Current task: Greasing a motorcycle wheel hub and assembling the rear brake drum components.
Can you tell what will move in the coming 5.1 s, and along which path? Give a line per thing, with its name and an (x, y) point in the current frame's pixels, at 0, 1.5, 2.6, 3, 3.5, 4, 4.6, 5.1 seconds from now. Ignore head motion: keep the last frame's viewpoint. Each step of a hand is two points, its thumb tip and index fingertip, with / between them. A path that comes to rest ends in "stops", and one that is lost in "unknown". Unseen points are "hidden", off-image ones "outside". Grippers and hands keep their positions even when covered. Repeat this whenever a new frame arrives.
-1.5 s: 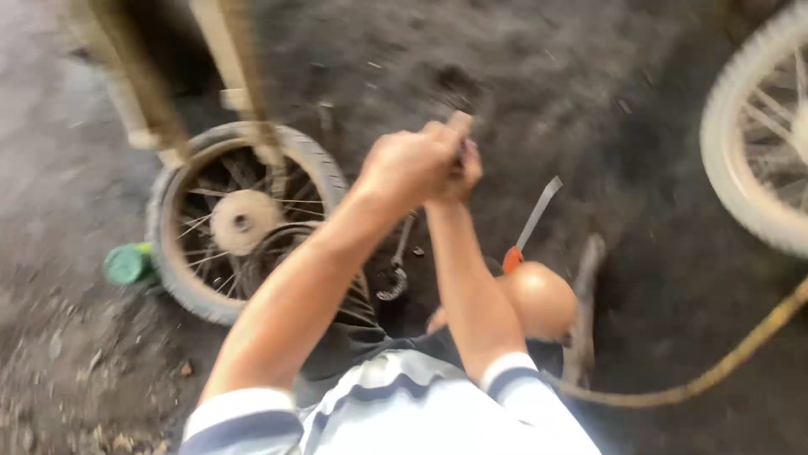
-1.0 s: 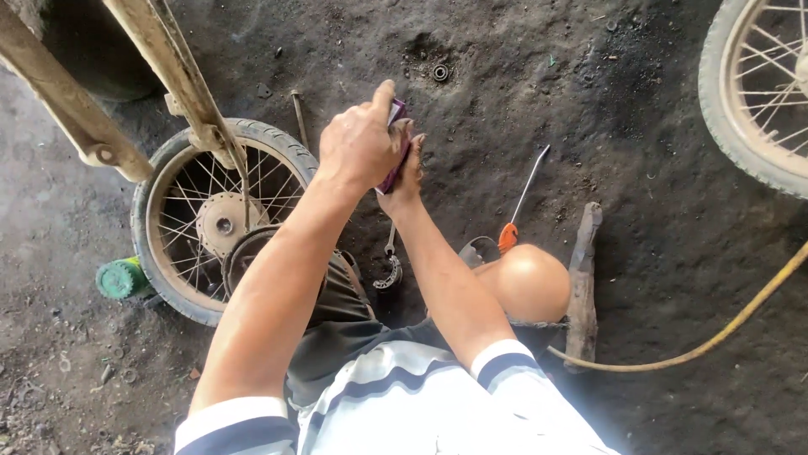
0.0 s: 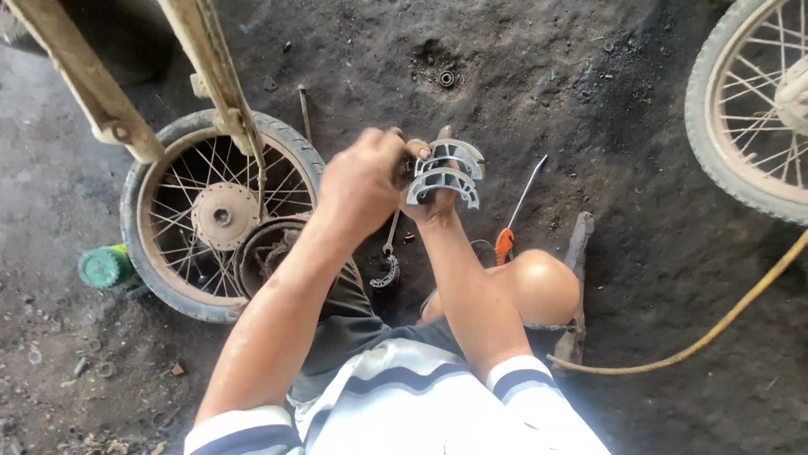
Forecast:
curved silver brake shoe: (452, 153) (385, 199) (351, 209) (364, 251) (380, 224) (373, 228) (368, 236) (394, 238)
curved silver brake shoe: (443, 183) (279, 332) (306, 325) (306, 325) (306, 325) (306, 325) (306, 325) hidden
left hand: (400, 163)/(398, 149) (276, 339)/(251, 329) (324, 219)/(303, 212) (319, 204)/(310, 198) (341, 221)/(336, 214) (350, 217)/(346, 215) (331, 215)/(341, 218) (372, 231)/(360, 224)
right hand: (459, 139)/(435, 163) (380, 194)/(359, 224) (384, 192)/(353, 219) (366, 201)/(354, 201) (393, 182)/(369, 187) (384, 187)/(362, 199) (365, 207)/(365, 207) (393, 204)/(385, 224)

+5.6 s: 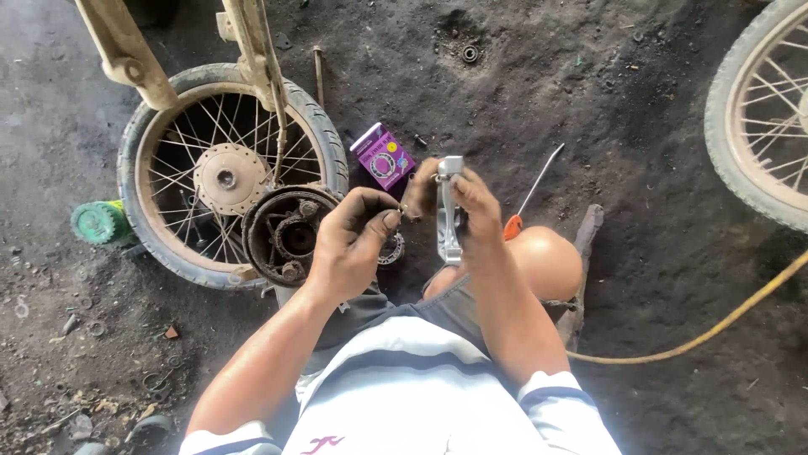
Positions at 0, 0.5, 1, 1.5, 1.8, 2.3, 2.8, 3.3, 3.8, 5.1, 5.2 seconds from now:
curved silver brake shoe: (448, 210) (446, 210) (447, 210) (454, 215) (449, 227) (434, 227) (435, 227) (446, 214) (446, 214) (428, 223) (429, 222)
curved silver brake shoe: hidden hidden hidden hidden hidden hidden (340, 319) (365, 297) (392, 272) (411, 229) (410, 229)
left hand: (395, 219)/(400, 212) (427, 238)/(432, 233) (424, 231)/(427, 222) (423, 244)/(417, 218) (423, 230)/(415, 211) (321, 290)/(308, 293) (330, 342)/(330, 299) (416, 331)/(430, 327) (395, 297)/(383, 279) (413, 232)/(408, 212) (414, 232)/(408, 211)
right hand: (437, 173)/(415, 167) (440, 197)/(435, 174) (440, 190)/(432, 170) (434, 215)/(435, 198) (433, 228)/(434, 213) (427, 219)/(420, 203) (429, 210)/(426, 196) (440, 193)/(440, 195) (439, 191)/(440, 192) (414, 218)/(419, 202) (412, 218)/(418, 202)

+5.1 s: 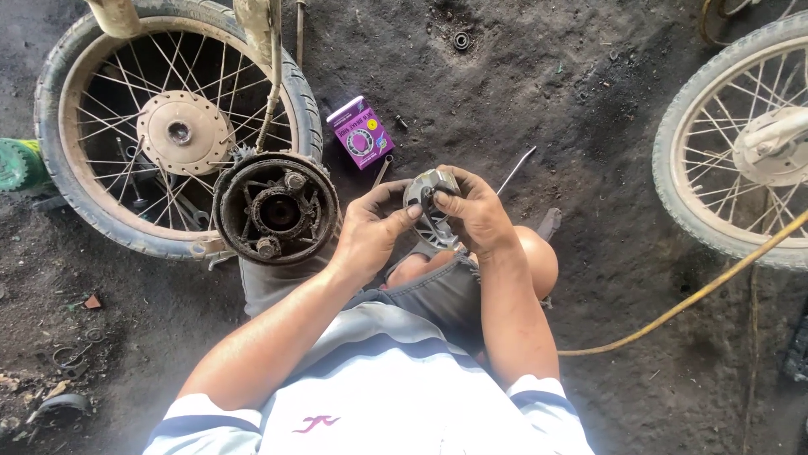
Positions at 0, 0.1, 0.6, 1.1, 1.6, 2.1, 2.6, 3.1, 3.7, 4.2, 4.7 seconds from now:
curved silver brake shoe: (443, 202) (444, 202) (448, 200) (432, 187) (430, 185) (433, 188) (443, 183) (446, 177) stops
curved silver brake shoe: (419, 206) (418, 206) (413, 199) (398, 184) (396, 183) (398, 186) (396, 185) (410, 180) stops
left hand: (422, 210)/(415, 187) (424, 210)/(416, 187) (417, 204)/(407, 180) (409, 196)/(393, 164) (406, 190)/(389, 158) (408, 192)/(391, 160) (407, 189)/(391, 160) (410, 179)/(396, 157) (412, 179)/(398, 157) stops
right hand: (430, 195)/(434, 179) (428, 194)/(433, 178) (432, 189)/(441, 159) (431, 180)/(432, 183) (417, 211)/(434, 194) (417, 212)/(427, 195) (422, 201)/(433, 183) (441, 181)/(437, 172) (441, 186)/(439, 161) (440, 184)/(435, 161) (444, 179)/(434, 161)

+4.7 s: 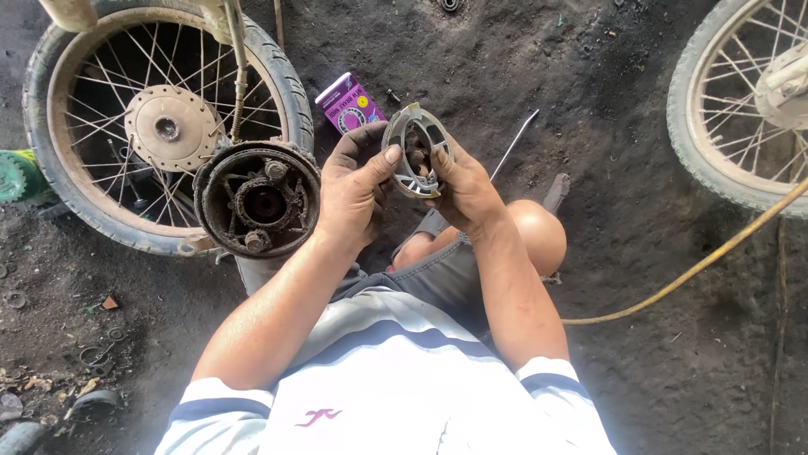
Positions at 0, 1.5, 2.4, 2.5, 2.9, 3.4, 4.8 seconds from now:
curved silver brake shoe: (434, 143) (438, 149) (538, 259) (531, 253) (428, 236) (390, 274) (329, 190)
curved silver brake shoe: (398, 152) (391, 155) (388, 203) (388, 209) (386, 232) (350, 275) (284, 195)
left hand: (396, 146)/(382, 127) (407, 164)/(380, 132) (511, 282)/(518, 224) (502, 278)/(505, 228) (376, 257)/(375, 224) (365, 277)/(368, 255) (294, 184)/(291, 171)
right hand: (429, 147)/(418, 129) (416, 152)/(429, 132) (521, 266)/(527, 246) (518, 266)/(521, 233) (426, 253)/(418, 176) (394, 251)/(371, 229) (327, 183)/(323, 145)

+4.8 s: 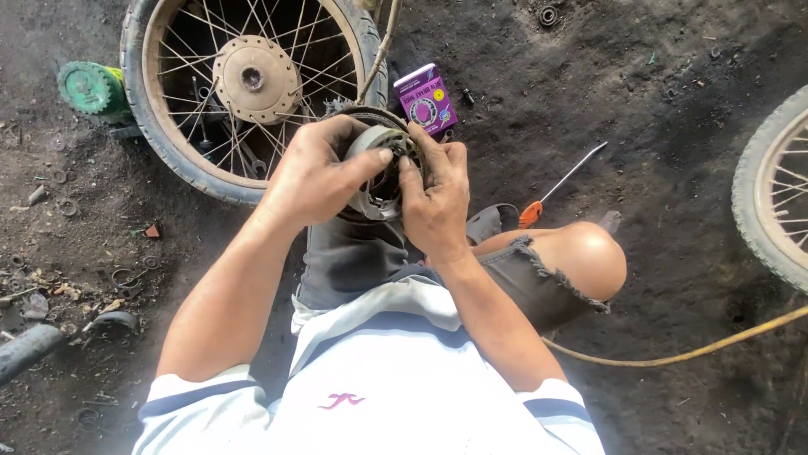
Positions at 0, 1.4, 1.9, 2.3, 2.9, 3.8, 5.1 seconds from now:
curved silver brake shoe: (367, 164) (355, 156) (360, 154) (359, 151) (355, 160) (343, 150) (355, 154)
round dark brake backing plate: (374, 158) (368, 162) (366, 163) (365, 162) (367, 167) (340, 168) (373, 169)
left hand: (383, 155)/(377, 142) (385, 148)/(373, 129) (385, 148)/(374, 128) (387, 148)/(379, 130) (366, 124)/(374, 131) (356, 147)/(362, 125) (374, 145)/(374, 125)
right hand: (404, 163)/(411, 125) (352, 215)/(412, 137) (349, 213)/(414, 137) (351, 213)/(413, 139) (353, 220)/(406, 139) (356, 213)/(373, 185) (388, 226)/(405, 156)

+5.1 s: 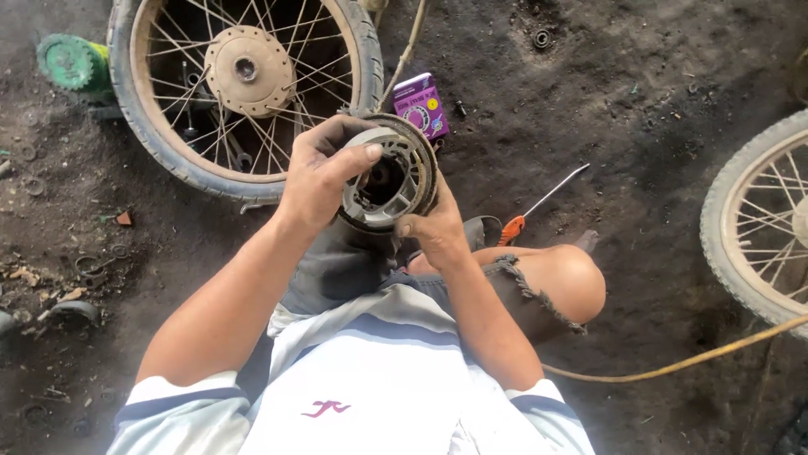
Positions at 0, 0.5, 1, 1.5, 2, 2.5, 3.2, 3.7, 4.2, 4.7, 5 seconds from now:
curved silver brake shoe: (409, 192) (427, 203) (442, 173) (463, 182) (449, 182) (445, 182) (452, 165) (438, 169) (508, 156) (502, 156) (497, 159)
curved silver brake shoe: (362, 158) (389, 160) (392, 153) (407, 163) (412, 161) (417, 160) (432, 129) (416, 147) (474, 139) (465, 135) (466, 134)
round dark brake backing plate: (384, 174) (411, 180) (413, 167) (433, 177) (425, 171) (419, 169) (435, 160) (416, 162) (463, 165) (469, 154) (469, 150)
left hand: (383, 151)/(382, 131) (421, 164)/(420, 135) (409, 130)/(423, 122) (440, 154)/(442, 136) (444, 152)/(448, 133) (446, 162)/(451, 118) (406, 188)/(448, 70) (440, 165)/(441, 105) (495, 99)/(483, 54) (492, 117)/(489, 62) (496, 121)/(496, 73)
right hand: (389, 232)/(408, 164) (445, 224)/(440, 160) (465, 184)/(436, 149) (492, 199)/(457, 161) (480, 196)/(445, 159) (472, 193)/(443, 155) (480, 160)/(449, 129) (473, 168)/(433, 137) (541, 146)/(492, 130) (538, 153)/(494, 121) (533, 160)/(497, 128)

